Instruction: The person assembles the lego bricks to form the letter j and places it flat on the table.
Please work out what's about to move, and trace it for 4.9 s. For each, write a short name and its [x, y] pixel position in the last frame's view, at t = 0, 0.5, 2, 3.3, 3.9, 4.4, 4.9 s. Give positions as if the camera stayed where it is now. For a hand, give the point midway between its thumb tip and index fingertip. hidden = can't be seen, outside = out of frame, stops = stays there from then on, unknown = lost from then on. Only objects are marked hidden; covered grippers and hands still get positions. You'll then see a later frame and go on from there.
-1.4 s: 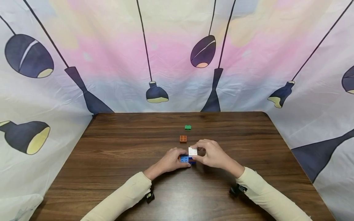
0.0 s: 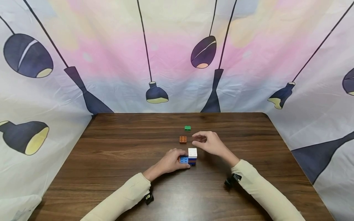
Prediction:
orange lego brick: [183, 139] [183, 139] [184, 139] [193, 135] [193, 136] [193, 140] [193, 145]
right hand: [188, 140] [182, 138] [179, 140] [187, 135] [187, 137] [188, 141] [188, 146]

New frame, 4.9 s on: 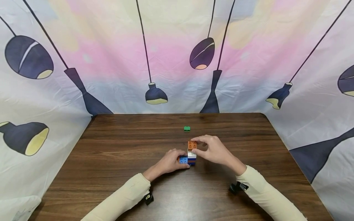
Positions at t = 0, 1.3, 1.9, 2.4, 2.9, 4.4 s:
white lego brick: [192, 155] [192, 155] [192, 155] [192, 155] [192, 155] [190, 140]
orange lego brick: [192, 145] [192, 150] [192, 150] [192, 150] [192, 150] [190, 135]
left hand: [185, 162] [185, 162] [184, 162] [174, 161] [173, 161] [172, 153]
right hand: [187, 146] [187, 151] [187, 151] [190, 151] [191, 151] [188, 137]

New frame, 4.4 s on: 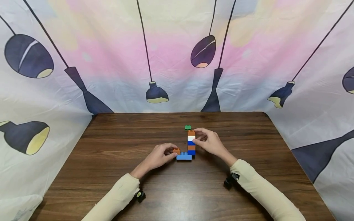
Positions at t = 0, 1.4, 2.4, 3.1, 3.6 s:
right hand: [188, 136] [188, 136] [188, 126] [184, 127] [186, 129]

